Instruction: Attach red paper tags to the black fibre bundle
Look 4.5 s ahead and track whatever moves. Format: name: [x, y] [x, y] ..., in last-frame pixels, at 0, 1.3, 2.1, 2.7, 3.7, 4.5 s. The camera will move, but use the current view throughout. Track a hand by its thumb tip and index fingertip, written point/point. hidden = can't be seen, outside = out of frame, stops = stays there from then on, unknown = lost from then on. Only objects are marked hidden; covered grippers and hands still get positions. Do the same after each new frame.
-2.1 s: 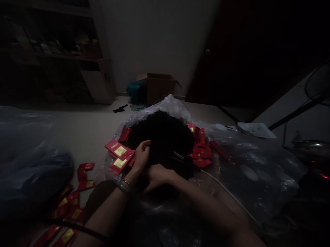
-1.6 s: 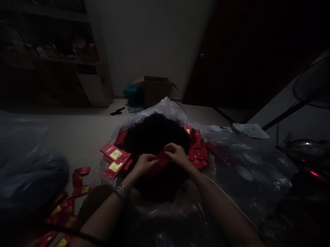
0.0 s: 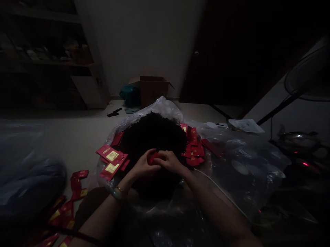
red packet with gold label: [153, 158] [146, 150] [149, 152] [149, 152] [155, 159] [149, 152]
left hand: [160, 167]/[156, 149] [147, 155]/[144, 143] [151, 158]/[149, 145] [151, 156]/[148, 145] [159, 168]/[157, 161] [157, 160]/[153, 151]
right hand: [154, 159]/[155, 162] [153, 181]/[144, 163] [160, 150]/[154, 145] [153, 149]/[149, 143] [160, 159]/[155, 159] [156, 145]/[152, 139]

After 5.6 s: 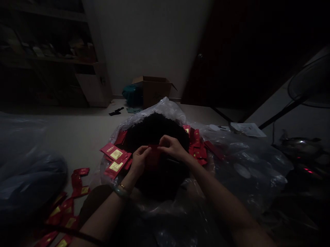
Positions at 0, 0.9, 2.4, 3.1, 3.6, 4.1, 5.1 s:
red packet with gold label: [153, 157] [154, 161] [156, 163] [156, 166] [156, 165] [156, 165] [155, 168]
black handheld heat sealer: [175, 161] [175, 161] [168, 153] [163, 155] [163, 155] [167, 152] [166, 156]
left hand: [151, 148]/[151, 149] [159, 154]/[157, 153] [164, 162]/[161, 160] [165, 165]/[162, 162] [165, 164]/[162, 161] [165, 163]/[162, 161] [160, 157]/[160, 154]
right hand: [158, 148]/[158, 145] [163, 151]/[162, 149] [166, 158]/[165, 152] [161, 159]/[159, 155] [161, 159]/[159, 155] [164, 156]/[162, 150] [162, 161]/[161, 158]

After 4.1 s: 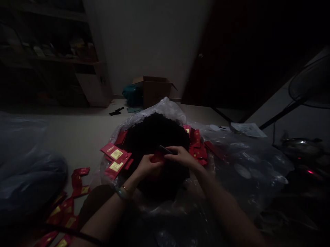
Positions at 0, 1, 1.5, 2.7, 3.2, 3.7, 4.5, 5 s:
red packet with gold label: [156, 165] [156, 168] [155, 169] [149, 142] hidden hidden hidden hidden
red packet with gold label: [117, 166] [117, 166] [117, 166] [117, 166] [117, 166] [133, 150] [155, 156] [156, 157]
black handheld heat sealer: [167, 152] [166, 156] [164, 153] [174, 163] stops
left hand: [165, 163]/[162, 161] [160, 157]/[161, 154] [163, 161]/[159, 148] [155, 154]/[156, 152] unknown
right hand: [164, 156]/[162, 150] [162, 161]/[161, 158] [163, 158]/[161, 152] [160, 136]/[159, 133] [131, 159]/[129, 156] [146, 147]/[145, 148] [163, 149]/[160, 145] [161, 152]/[160, 151]

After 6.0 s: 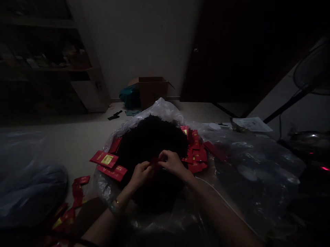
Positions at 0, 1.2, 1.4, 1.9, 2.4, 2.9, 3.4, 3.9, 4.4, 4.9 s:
red packet with gold label: [155, 165] [155, 163] [154, 162] [150, 161] [154, 157] [148, 160] [138, 157] [138, 157] [140, 166] [139, 175]
left hand: [154, 165]/[154, 171] [146, 167]/[145, 159] [147, 167]/[145, 160] [151, 167]/[147, 155] [151, 162]/[152, 153] [148, 163]/[146, 155] [140, 158]/[135, 153] [143, 159]/[134, 146] [144, 167]/[138, 158] [136, 168]/[138, 167]
right hand: [158, 163]/[158, 161] [159, 158]/[157, 160] [158, 161]/[155, 160] [152, 165]/[148, 164] [158, 151]/[149, 159] [155, 153]/[147, 152] [149, 166]/[149, 151] [141, 190]/[139, 165] [146, 193]/[141, 171] [150, 161]/[150, 157]

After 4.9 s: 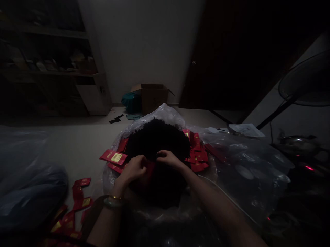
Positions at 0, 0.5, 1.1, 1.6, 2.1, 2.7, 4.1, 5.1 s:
red packet with gold label: [148, 171] [157, 163] [157, 163] [155, 162] [157, 162] [155, 158] [154, 164] [153, 168]
left hand: [144, 165]/[147, 164] [150, 158]/[154, 158] [152, 160]/[154, 161] [151, 158]/[152, 158] [153, 159]/[155, 161] [159, 170]/[157, 157] [155, 155]/[157, 156] [151, 165]/[152, 162]
right hand: [157, 159]/[156, 156] [162, 143]/[161, 139] [161, 155]/[153, 148] [158, 155]/[154, 154] [158, 162]/[154, 161] [156, 155]/[155, 157] [155, 153]/[155, 154] [155, 165]/[155, 164]

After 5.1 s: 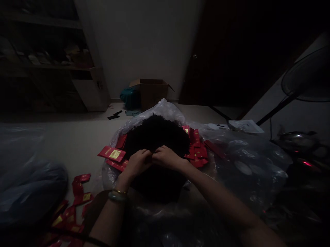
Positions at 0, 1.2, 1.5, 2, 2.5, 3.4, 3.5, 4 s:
red packet with gold label: [152, 165] [150, 157] [154, 157] [155, 158] [153, 158] [153, 156] [154, 154] [152, 162]
left hand: [151, 161]/[151, 158] [144, 158]/[146, 157] [147, 158]/[148, 157] [148, 158]/[148, 159] [148, 157]/[151, 156] [160, 164]/[158, 154] [160, 163]/[158, 157] [154, 161]/[154, 160]
right hand: [154, 161]/[154, 161] [157, 177]/[150, 176] [162, 155]/[156, 152] [157, 149]/[151, 148] [155, 157]/[152, 150] [156, 151]/[157, 149] [157, 155]/[156, 149] [156, 165]/[154, 163]

